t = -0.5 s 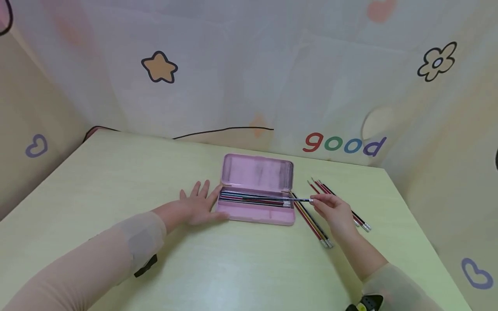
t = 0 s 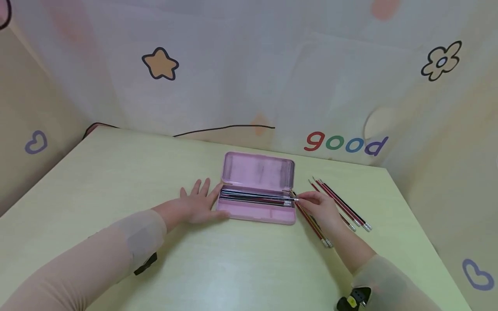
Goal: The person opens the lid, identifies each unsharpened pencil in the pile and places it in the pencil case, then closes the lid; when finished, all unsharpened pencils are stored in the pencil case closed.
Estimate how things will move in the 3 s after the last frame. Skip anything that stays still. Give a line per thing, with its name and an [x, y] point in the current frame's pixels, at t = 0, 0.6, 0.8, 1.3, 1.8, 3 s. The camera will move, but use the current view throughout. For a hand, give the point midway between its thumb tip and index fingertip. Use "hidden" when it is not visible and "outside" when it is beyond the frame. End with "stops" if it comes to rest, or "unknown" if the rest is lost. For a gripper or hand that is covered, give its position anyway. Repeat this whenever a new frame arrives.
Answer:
pink pencil case with hinged lid: [258, 189] [258, 189] [258, 189] [258, 189] [257, 187] [258, 202]
left hand: [230, 194] [231, 193] [230, 194] [229, 190] [233, 148] [231, 191]

